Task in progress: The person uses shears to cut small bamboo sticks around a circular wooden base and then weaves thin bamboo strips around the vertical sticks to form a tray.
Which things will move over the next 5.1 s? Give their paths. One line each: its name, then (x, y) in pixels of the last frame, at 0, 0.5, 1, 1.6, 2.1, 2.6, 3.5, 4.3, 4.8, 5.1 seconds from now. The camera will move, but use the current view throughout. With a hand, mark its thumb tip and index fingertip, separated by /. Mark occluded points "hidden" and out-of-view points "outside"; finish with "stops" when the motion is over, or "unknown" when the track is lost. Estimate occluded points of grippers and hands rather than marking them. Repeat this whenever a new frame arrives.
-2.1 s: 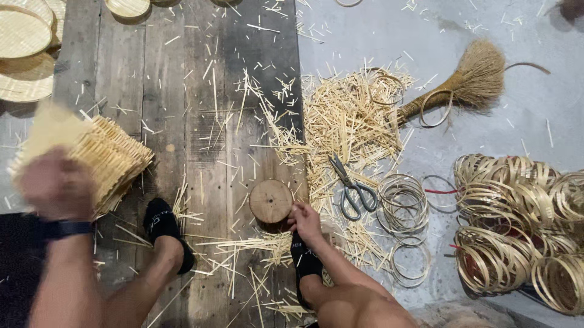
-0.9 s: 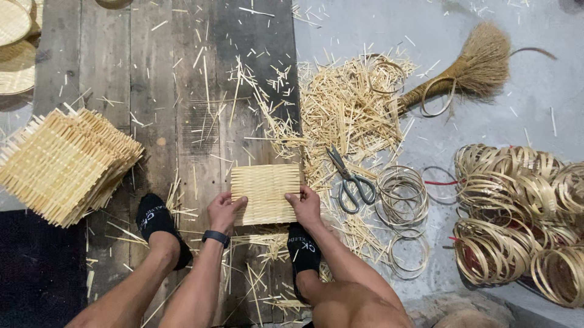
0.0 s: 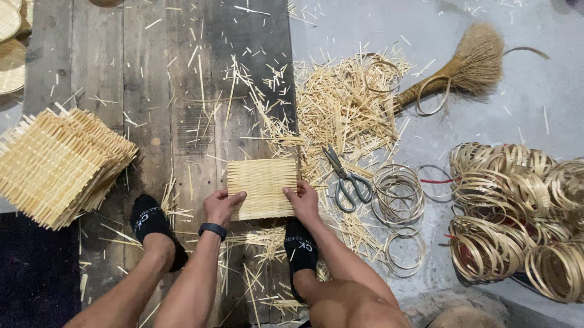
thin bamboo ring: hidden hidden hidden hidden hidden hidden (365, 197) (278, 225) (267, 220) (267, 217)
left hand: (243, 195)/(236, 191) (244, 191)/(220, 186) (218, 194)/(200, 189) (223, 201)/(213, 193) (224, 199)/(220, 194) (229, 206)/(226, 201) (294, 191)/(296, 184) (252, 193)/(252, 207) (238, 182)/(237, 200) (234, 180)/(233, 198)
right hand: (288, 188)/(294, 182) (351, 210)/(365, 197) (368, 203)/(375, 198) (341, 210)/(352, 200) (372, 214)/(389, 200) (382, 227)/(397, 222) (370, 177)/(371, 179) (292, 179)/(301, 203) (294, 180)/(294, 205) (298, 172)/(302, 202)

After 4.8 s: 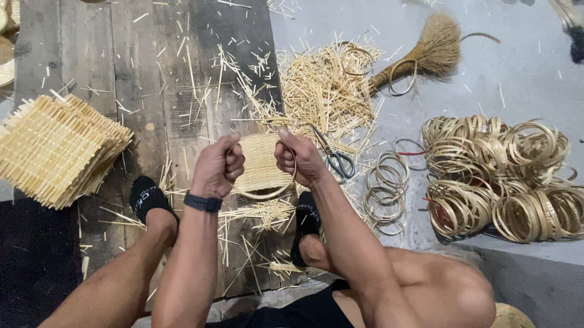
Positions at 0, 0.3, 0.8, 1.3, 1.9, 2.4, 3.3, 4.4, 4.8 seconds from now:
thin bamboo ring: (263, 169) (263, 165) (257, 165) (255, 157) (254, 163) (254, 164) (253, 173) (259, 167) (260, 165)
left hand: (235, 135)/(234, 151) (231, 134)/(231, 149) (233, 132)/(236, 146) (223, 132)/(230, 143) (232, 164)/(228, 161) (232, 165)/(226, 162) (231, 171)/(226, 167) (259, 144)/(258, 137) (258, 145)/(258, 140)
right hand: (285, 131)/(286, 154) (288, 123)/(293, 150) (279, 128)/(283, 149) (287, 126)/(280, 141) (274, 156)/(274, 147) (275, 156)/(277, 152) (276, 166)/(278, 161) (259, 185)/(258, 194) (259, 185)/(260, 196)

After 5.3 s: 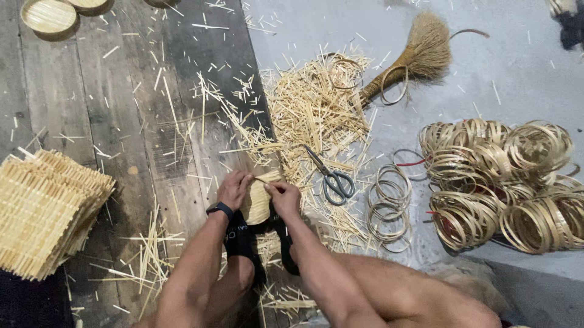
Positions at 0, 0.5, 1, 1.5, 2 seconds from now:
square woven bamboo mat: (258, 198) (255, 201) (259, 204) (267, 183) (260, 175)
metal shears: (331, 178) (331, 178) (331, 178) (327, 173) (321, 200)
round wooden mold block: hidden hidden (244, 196) (252, 193) (257, 190)
left hand: (250, 177)/(251, 177) (254, 181)/(250, 174) (246, 220)/(250, 211) (268, 198)/(257, 181) (273, 206)/(261, 184)
right hand: (267, 187)/(272, 188) (266, 183)/(271, 188) (344, 187)/(348, 183) (336, 188)/(339, 174) (319, 208)/(329, 201)

